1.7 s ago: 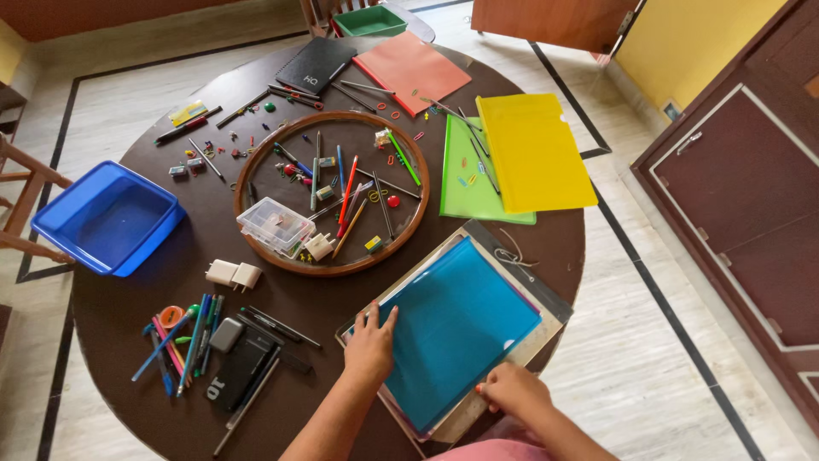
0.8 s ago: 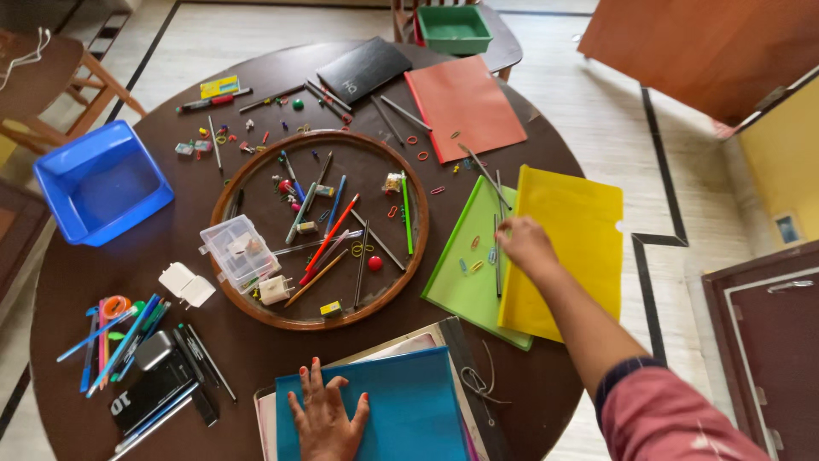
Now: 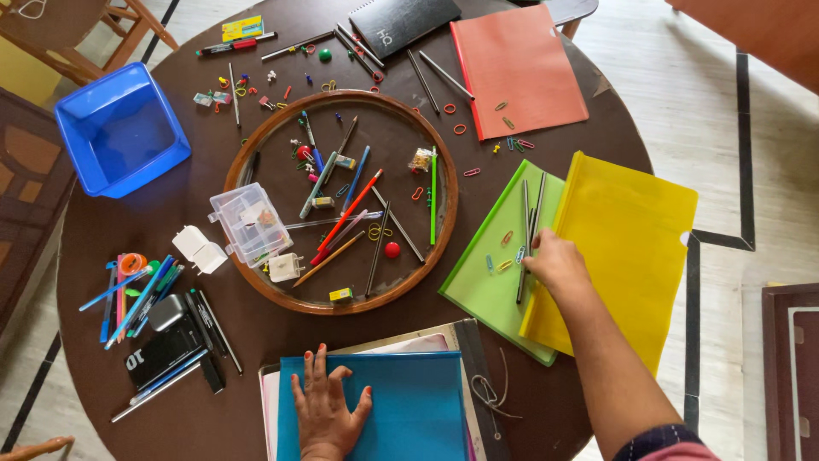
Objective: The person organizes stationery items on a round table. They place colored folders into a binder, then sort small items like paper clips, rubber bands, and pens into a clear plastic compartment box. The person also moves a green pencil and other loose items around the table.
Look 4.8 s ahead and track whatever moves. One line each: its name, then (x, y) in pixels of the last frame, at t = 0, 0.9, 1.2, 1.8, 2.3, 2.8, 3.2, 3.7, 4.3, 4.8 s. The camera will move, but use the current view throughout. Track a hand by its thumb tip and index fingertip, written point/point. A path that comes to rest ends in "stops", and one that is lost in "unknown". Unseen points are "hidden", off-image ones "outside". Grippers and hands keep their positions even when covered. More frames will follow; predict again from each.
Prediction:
bunch of gray pencils: (529, 234) (537, 210) (539, 210) (384, 195) (384, 183) stops
handful of colored paper clips: (505, 257) (505, 257) (505, 257) (505, 257) (499, 263) (484, 264) (494, 266) (514, 286) hidden hidden
left hand: (364, 388)/(347, 371) (366, 388)/(347, 374) (362, 388)/(344, 372) (361, 388)/(345, 371) (363, 388)/(349, 371) (363, 386)/(348, 370) (363, 388)/(349, 371) (362, 389)/(345, 376) (360, 393)/(342, 377) (229, 294)/(200, 271)
right hand: (525, 260)/(539, 245) (513, 230)/(528, 211) (516, 210)/(523, 202) (395, 192)/(401, 168) (505, 237)/(516, 225) (477, 266)/(477, 257) (491, 261)/(494, 254) (514, 261)/(506, 261) (492, 275)/(496, 279) (430, 312)/(425, 307)

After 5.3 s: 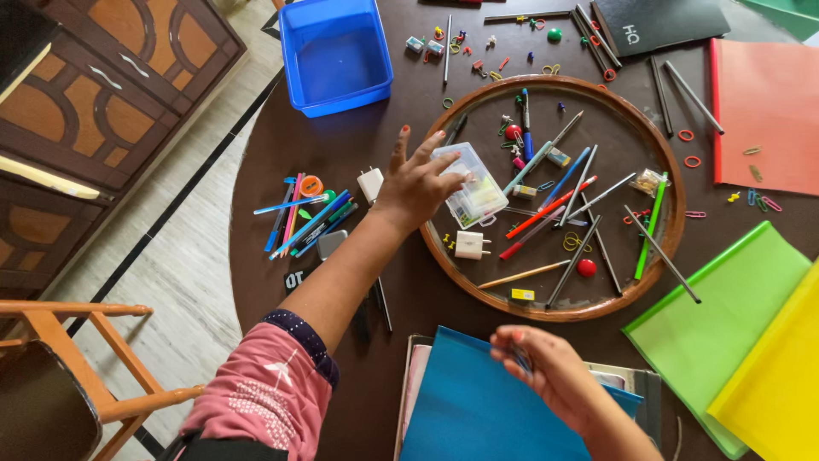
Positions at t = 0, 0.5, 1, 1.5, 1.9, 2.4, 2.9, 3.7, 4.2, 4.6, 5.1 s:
blue plastic folder: (499, 412) (499, 412) (499, 412) (499, 412) (499, 412) (499, 412) (475, 417) (494, 425) (428, 441) (477, 445) outside
yellow plastic folder: (781, 384) (781, 384) (781, 384) (781, 384) (781, 384) (781, 384) (818, 370) outside outside outside outside
handful of colored paper clips: (518, 357) (490, 280) (490, 206) (477, 204) (477, 204) hidden hidden hidden hidden hidden hidden
left hand: (454, 184)/(462, 181) (448, 188)/(474, 174) (464, 163)/(474, 155) (469, 160)/(473, 156) (471, 165)/(478, 155) (484, 235)/(503, 178) (564, 442)/(589, 377) (542, 419)/(539, 395) outside/(451, 450) outside/(538, 409) outside/(539, 414)
right hand: (520, 332)/(501, 332) (498, 254)/(476, 256) (524, 179)/(490, 184) (537, 171)/(502, 180) (542, 177)/(506, 184) (780, 374)/outside (810, 459)/outside outside outside outside outside

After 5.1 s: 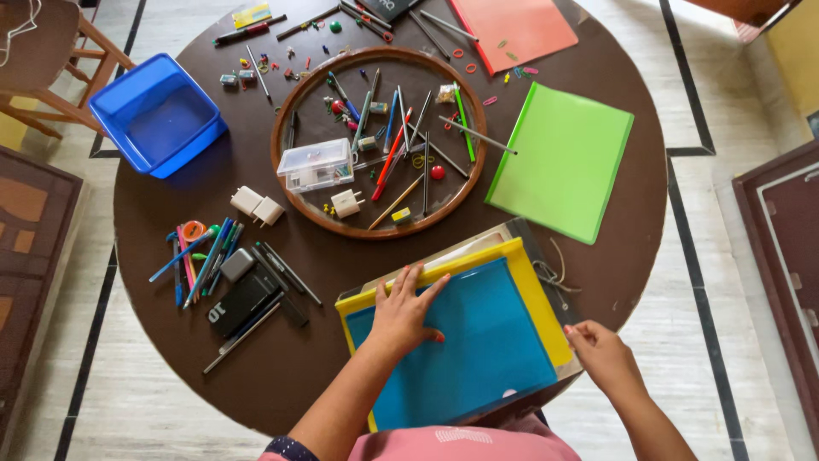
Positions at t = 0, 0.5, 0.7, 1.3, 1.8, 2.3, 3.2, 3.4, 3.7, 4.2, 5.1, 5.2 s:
blue plastic folder: (448, 343) (463, 314) (463, 314) (463, 314) (463, 314) (408, 353) (410, 349) (432, 354) (454, 353) (497, 255) stops
green plastic folder: (561, 163) (561, 161) (564, 163) (614, 162) (616, 292) (526, 343) (405, 410) (434, 342) (470, 257) stops
left hand: (438, 344)/(446, 276) (506, 288)/(487, 224) (549, 221)/(517, 171) (610, 200)/(596, 185) (537, 250)/(551, 239) (422, 292)/(420, 277) (309, 314)/(320, 284) (371, 300)/(381, 278) (412, 306)/(423, 287) (375, 316)/(331, 311) (447, 277)/(417, 248) (448, 273)/(421, 249)
right hand: (567, 329)/(570, 338) (588, 218)/(599, 214) (590, 218)/(609, 202) (635, 211)/(655, 200) (713, 237)/(720, 221) (584, 328)/(589, 314) (518, 302)/(520, 290) (522, 300)/(520, 294) (542, 300)/(532, 301) (535, 284)/(558, 263) (564, 167)/(566, 159) (551, 142)/(552, 133)

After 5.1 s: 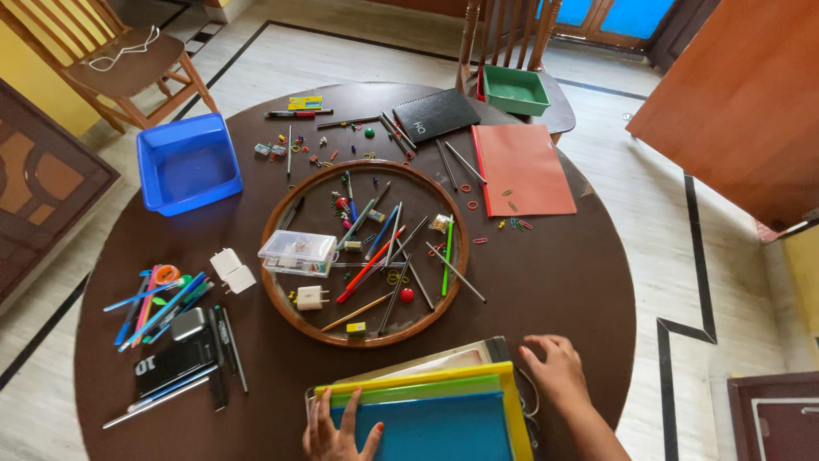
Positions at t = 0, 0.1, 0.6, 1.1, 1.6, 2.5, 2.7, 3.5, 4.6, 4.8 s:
red plastic folder: (523, 170) (523, 170) (522, 170) (529, 190) (547, 264) (558, 285) stops
bunch of colored paper clips: (518, 223) (518, 223) (518, 223) (524, 258) (532, 301) (530, 359) (527, 358) (540, 366) stops
left hand: (375, 427)/(354, 385) (376, 424)/(355, 389) (378, 434)/(356, 401) (378, 438)/(357, 399) (384, 434)/(360, 397) (385, 442)/(360, 404) (386, 444)/(361, 405) stops
right hand: (524, 350)/(529, 340) (517, 319)/(522, 308) (509, 207)/(511, 194) (509, 234)/(511, 215) (520, 320)/(524, 297) (523, 366)/(535, 347) (525, 362)/(528, 350) (554, 357)/(552, 352) (531, 375)/(543, 368) (529, 373)/(537, 371)

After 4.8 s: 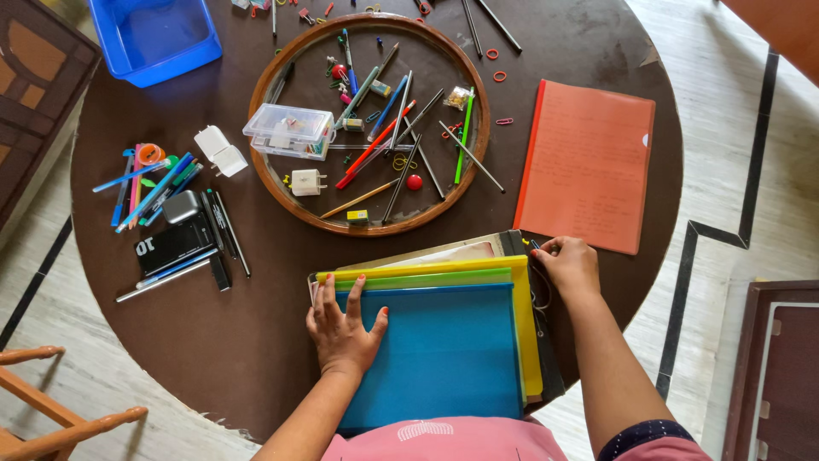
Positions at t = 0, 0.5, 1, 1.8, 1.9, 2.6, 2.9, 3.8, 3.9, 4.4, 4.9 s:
bunch of colored paper clips: (543, 247) (555, 260) (536, 260) hidden hidden (388, 244) (299, 216) (279, 125) (274, 123) hidden hidden
left hand: (383, 312)/(359, 277) (385, 312)/(360, 278) (384, 312)/(360, 277) (382, 308)/(353, 272) (381, 309)/(353, 272) (314, 234)/(278, 200) (254, 138)/(251, 89) (243, 97)/(249, 87) (241, 95)/(247, 86) (250, 134)/(250, 109) (302, 254)/(304, 220)
right hand: (536, 254)/(545, 252) (562, 248)/(560, 252) (546, 261)/(549, 252) (544, 265)/(551, 264) (550, 260)/(554, 259) (423, 229)/(413, 222) (360, 198)/(342, 196) (351, 101)/(344, 112) (346, 98)/(340, 107) (362, 156)/(356, 155) (514, 220)/(521, 220)

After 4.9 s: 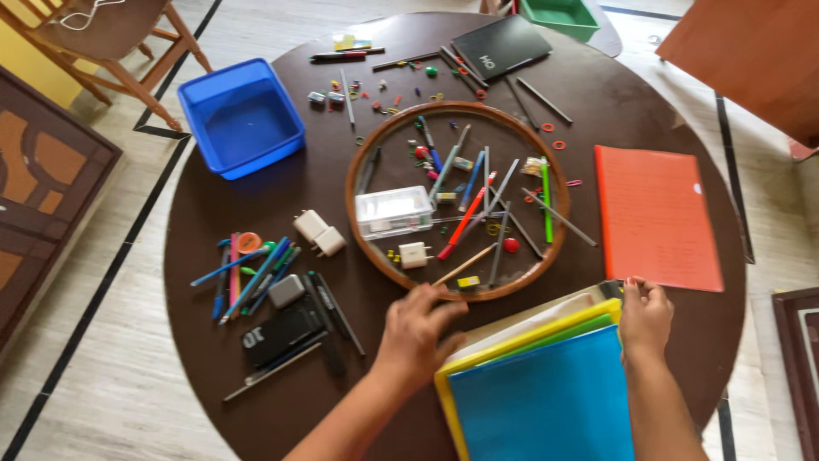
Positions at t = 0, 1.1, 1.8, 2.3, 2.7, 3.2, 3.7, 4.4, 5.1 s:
red plastic folder: (657, 218) (704, 367) (587, 431) (572, 424) (567, 385) stops
clear plastic compartment box: (394, 211) (394, 211) (394, 211) (394, 211) (394, 211) (394, 211) (397, 202) (372, 230) (378, 265)
yellow push pin: (626, 296) (626, 296) (630, 298) (608, 285) (591, 276) (509, 329) (522, 382) (493, 389) (483, 387)
left hand: (461, 345)/(462, 310) (602, 450)/(590, 376) (539, 409)/(511, 369) (536, 447)/(504, 362) (550, 443)/(517, 367) (416, 254)/(387, 206) (367, 207)/(370, 188) (317, 231)/(322, 230) (306, 291)/(320, 281)
right hand: (631, 285)/(631, 284) (653, 367)/(653, 369) (654, 300)/(644, 289) (648, 279)/(646, 277) (616, 274)/(607, 267) (525, 333)/(515, 325) (526, 387)/(522, 375) (494, 394)/(490, 383) (483, 396)/(478, 385)

